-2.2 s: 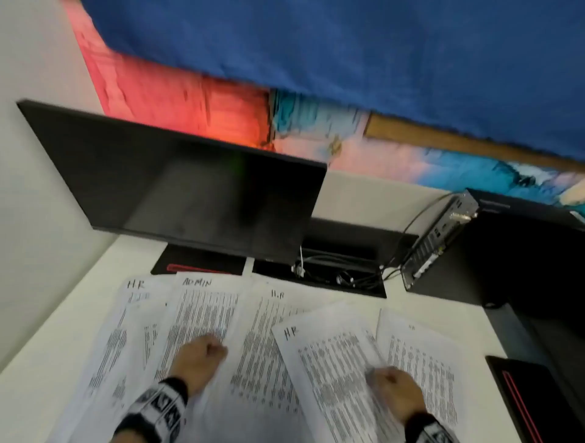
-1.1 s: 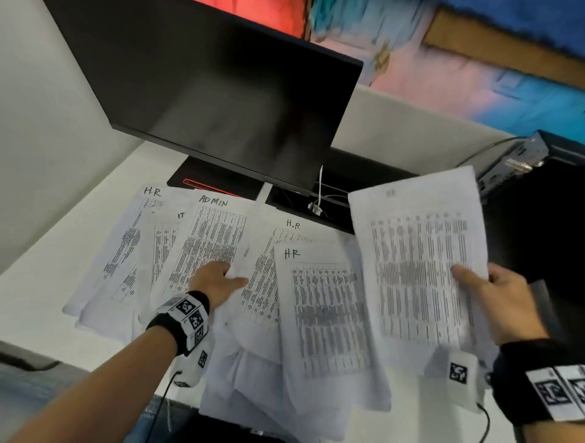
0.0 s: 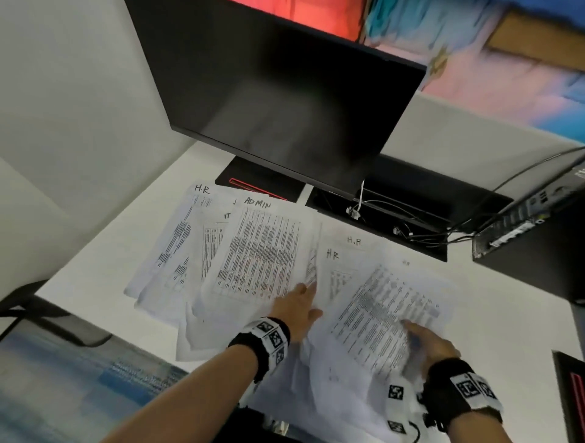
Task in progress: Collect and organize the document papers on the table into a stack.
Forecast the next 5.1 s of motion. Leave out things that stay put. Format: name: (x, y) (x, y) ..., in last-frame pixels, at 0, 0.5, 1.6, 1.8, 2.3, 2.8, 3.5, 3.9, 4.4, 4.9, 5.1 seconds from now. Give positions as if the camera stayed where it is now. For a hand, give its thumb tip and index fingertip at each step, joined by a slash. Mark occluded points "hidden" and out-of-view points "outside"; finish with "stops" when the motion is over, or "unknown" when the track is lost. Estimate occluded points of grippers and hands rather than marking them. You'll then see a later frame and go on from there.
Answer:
pile of printed document papers: (261, 279) (252, 275) (273, 289) (282, 279) (263, 284) (268, 286) (265, 280) (257, 274) (276, 276) (332, 179) (335, 142)
printed sheet with small faint heading: (384, 315) (365, 304) (301, 280) (340, 268) (276, 267) (273, 268) (266, 264) (258, 261) hidden hidden hidden
small bunch of printed sheets marked H.R: hidden hidden hidden hidden (367, 304) (352, 318) (406, 255) (341, 262) (276, 268) hidden hidden
left hand: (321, 309)/(315, 283) (216, 252)/(175, 245) (233, 263)/(221, 249) (226, 266)/(215, 249) (233, 230)/(218, 237) (243, 258)/(223, 244) (246, 255)/(226, 249) (246, 241)/(230, 243) (254, 253)/(239, 248) (271, 217)/(279, 182) (278, 179)/(279, 144)
right hand: (395, 313)/(414, 331) (382, 305)/(396, 313) (334, 299)/(336, 292) (383, 283)/(383, 272) (319, 287)/(335, 288) (374, 324)/(381, 348) (452, 260)/(452, 274) unknown

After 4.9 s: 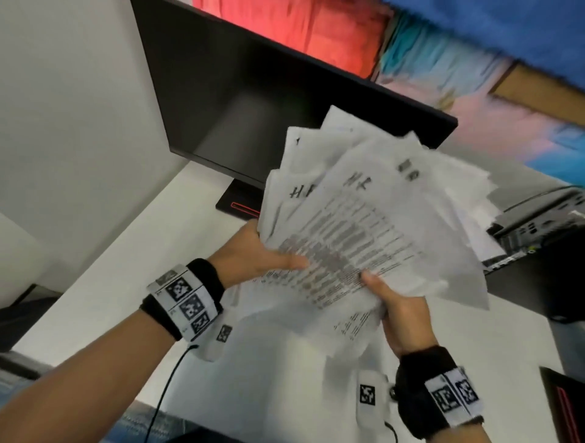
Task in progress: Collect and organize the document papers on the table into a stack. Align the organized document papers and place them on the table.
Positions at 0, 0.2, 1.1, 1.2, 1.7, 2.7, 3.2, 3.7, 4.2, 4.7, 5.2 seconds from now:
pile of printed document papers: (366, 224) (379, 194) (358, 217) (359, 229) (325, 257) (331, 252) (334, 248) (332, 248) (345, 252) (345, 264) (348, 260)
left hand: (309, 265)/(310, 225) (322, 230)/(317, 191) (280, 186)/(279, 172) (279, 202)/(278, 187) (278, 241)/(262, 222) (276, 201)/(266, 200) (275, 192)/(264, 197) (276, 195)/(269, 202) (282, 236)/(273, 210) (284, 251)/(279, 226) (296, 232)/(291, 225)
right hand: (366, 279)/(367, 261) (389, 255)/(402, 235) (415, 268)/(400, 265) (423, 266)/(417, 258) (376, 301)/(386, 279) (393, 271)/(401, 253) (392, 266)/(409, 250) (432, 241)/(410, 241) (404, 280)/(415, 263) (400, 290)/(399, 275) (392, 293)/(392, 283)

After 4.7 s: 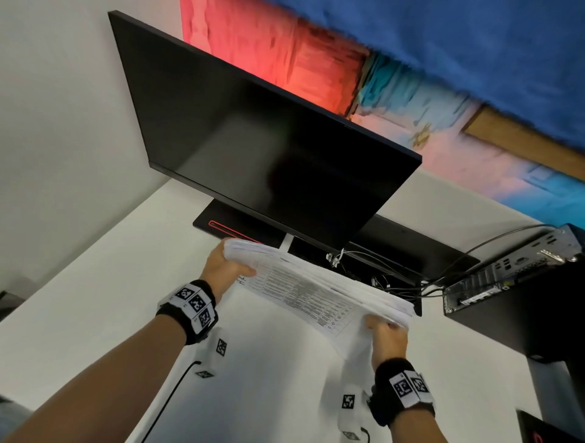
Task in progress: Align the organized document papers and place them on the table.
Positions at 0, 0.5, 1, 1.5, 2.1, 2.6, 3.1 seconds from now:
pile of printed document papers: (315, 292) (318, 288) (325, 278) (361, 244) (333, 260) (222, 297) (138, 287)
left hand: (253, 275)/(250, 249) (266, 257)/(262, 249) (302, 238)/(280, 235) (309, 250)/(276, 213) (274, 277)/(267, 280) (175, 286)/(169, 291) (86, 269)/(80, 268)
right hand: (370, 322)/(371, 306) (362, 325)/(364, 314) (362, 300)/(391, 241) (382, 290)/(371, 276) (338, 305)/(339, 292) (263, 315)/(268, 314) (294, 361)/(297, 366)

